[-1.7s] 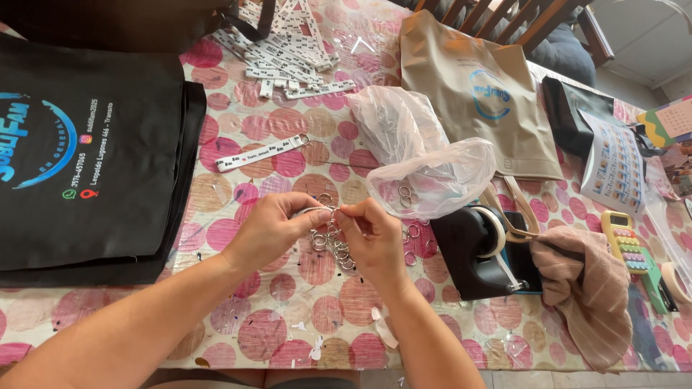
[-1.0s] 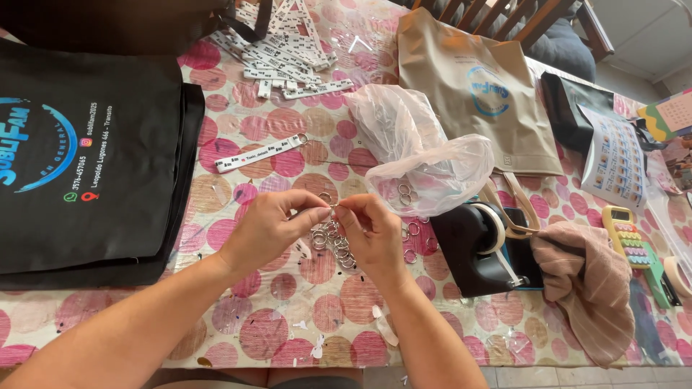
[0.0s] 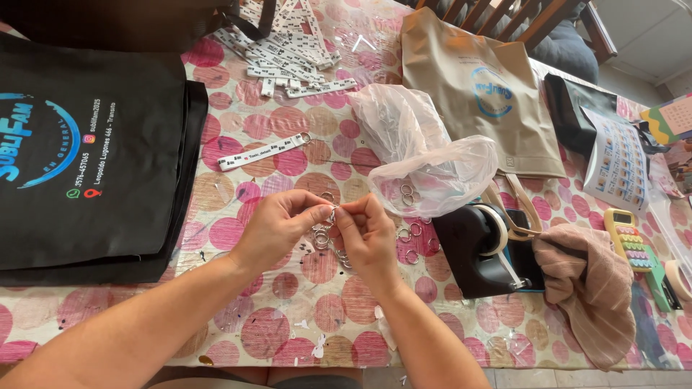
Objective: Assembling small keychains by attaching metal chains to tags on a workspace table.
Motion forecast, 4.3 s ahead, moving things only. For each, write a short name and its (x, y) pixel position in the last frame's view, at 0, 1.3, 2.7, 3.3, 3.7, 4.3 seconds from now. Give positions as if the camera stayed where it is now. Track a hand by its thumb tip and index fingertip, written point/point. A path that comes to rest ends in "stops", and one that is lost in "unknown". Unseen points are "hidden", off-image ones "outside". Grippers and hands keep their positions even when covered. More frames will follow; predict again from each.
white printed keychain strap: (324, 211) (325, 204) (323, 206) (324, 209) (322, 214) (305, 240)
right hand: (340, 210)/(341, 211) (339, 210)/(342, 195) (345, 206)/(341, 200) stops

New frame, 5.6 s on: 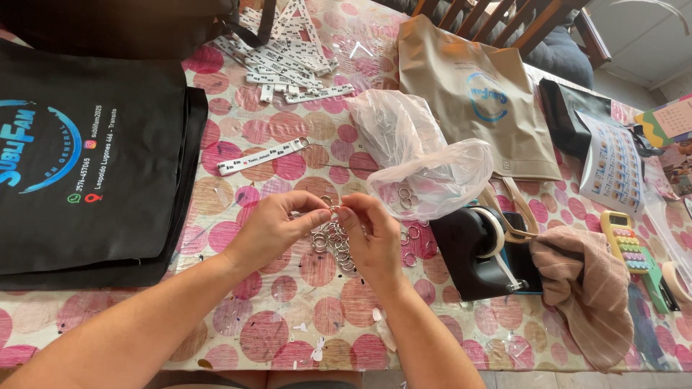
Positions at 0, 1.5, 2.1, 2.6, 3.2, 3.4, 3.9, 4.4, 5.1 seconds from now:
white printed keychain strap: (322, 215) (319, 206) (253, 147) stops
metal key ring: (335, 211) (350, 202) (299, 147) stops
metal key ring: hidden hidden hidden (315, 194) (327, 203) (333, 190) (346, 188) (346, 194) (322, 208)
left hand: (328, 214)/(334, 210) (316, 198)/(324, 203) (235, 156)/(241, 150) (285, 183)/(293, 175) (317, 199)/(325, 189) (285, 131)/(288, 125) (246, 41)/(248, 48) (308, 187)/(319, 173) (312, 206)/(319, 204)
right hand: (345, 209)/(342, 198) (356, 204)/(356, 196) (302, 151)/(301, 143) (316, 196)/(320, 188) (330, 207)/(329, 198) (336, 199)/(336, 192) (351, 192)/(348, 185) (351, 195)/(353, 190) (327, 216)/(328, 210)

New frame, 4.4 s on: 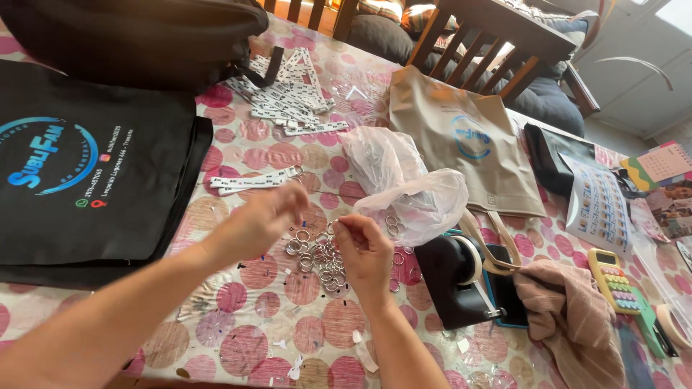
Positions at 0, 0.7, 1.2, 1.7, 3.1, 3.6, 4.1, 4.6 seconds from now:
white printed keychain strap: hidden (296, 221) (295, 223) (299, 233) (227, 221) (235, 217) (291, 238) (297, 238)
metal key ring: (334, 225) (311, 237) (310, 239) (315, 236) (312, 238) stops
left hand: (299, 217)/(309, 205) (301, 234)/(308, 233) (300, 234)/(304, 239) (294, 238)/(311, 221) (296, 241)/(302, 240) (302, 239)/(300, 240) (304, 246)/(311, 245) (303, 242)/(308, 243)
right hand: (339, 226)/(341, 222) (315, 245)/(316, 239) (315, 250)/(312, 246) (327, 244)/(323, 244) (316, 248)/(313, 244) (314, 248)/(311, 243) (320, 239)/(319, 234) (314, 242)/(312, 239)

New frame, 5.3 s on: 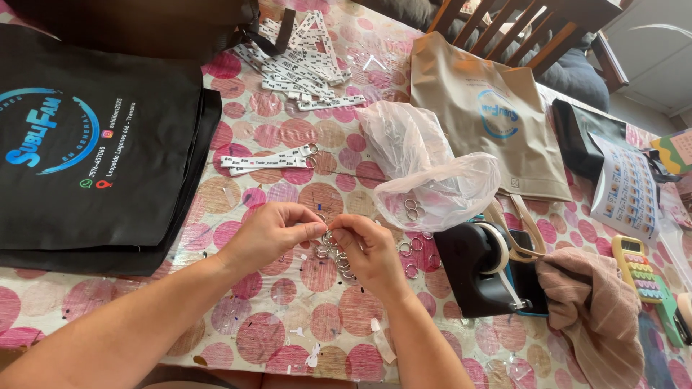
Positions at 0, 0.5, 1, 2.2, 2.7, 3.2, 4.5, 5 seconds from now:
right hand: (336, 228)/(330, 228) (338, 226)/(334, 223) (338, 226)/(333, 223) (336, 227)/(338, 217) (335, 228)/(338, 215) (334, 228)/(339, 212) (338, 222)/(338, 220) (337, 224)/(335, 222)

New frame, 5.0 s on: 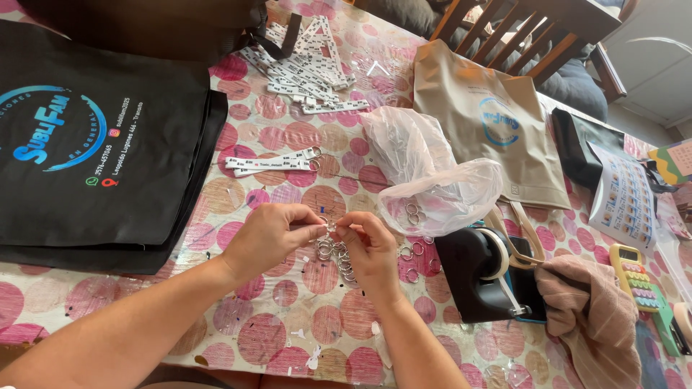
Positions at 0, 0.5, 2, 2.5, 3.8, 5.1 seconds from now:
white printed keychain strap: (317, 227) (318, 227) (319, 223) (319, 224) (275, 164) (281, 170)
metal key ring: (332, 227) (330, 227) (333, 221) (332, 225) (325, 162) (326, 164)
metal key ring: hidden hidden hidden hidden (317, 213) (332, 224)
left hand: (321, 230)/(326, 230) (323, 230)/(329, 228) (323, 227)/(330, 224) (327, 226)/(330, 221) (322, 166)/(327, 160) (323, 220)/(327, 224)
right hand: (340, 226)/(339, 225) (337, 228)/(337, 226) (340, 229)/(343, 214) (344, 225)/(335, 219) (320, 222)/(317, 217) (335, 231)/(335, 225)

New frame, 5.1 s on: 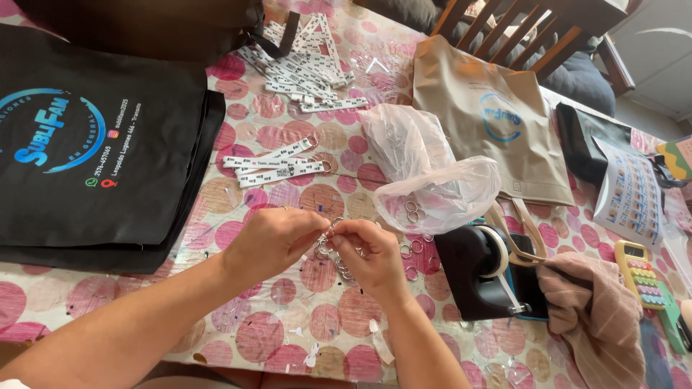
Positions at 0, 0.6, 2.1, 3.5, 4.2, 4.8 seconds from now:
white printed keychain strap: (335, 105) (335, 105) (340, 101) (328, 229) stops
metal key ring: (331, 230) (323, 275) (326, 257) (331, 243) stops
left hand: (322, 227)/(326, 231) (313, 278)/(320, 272) (307, 111)/(312, 115) (319, 238)/(323, 240) (321, 247)/(324, 244) (312, 242)/(313, 247)
right hand: (334, 237)/(334, 232) (335, 279)/(327, 276) (336, 261)/(333, 253) (339, 250)/(333, 244) (334, 249)/(331, 247) (332, 250)/(330, 248)

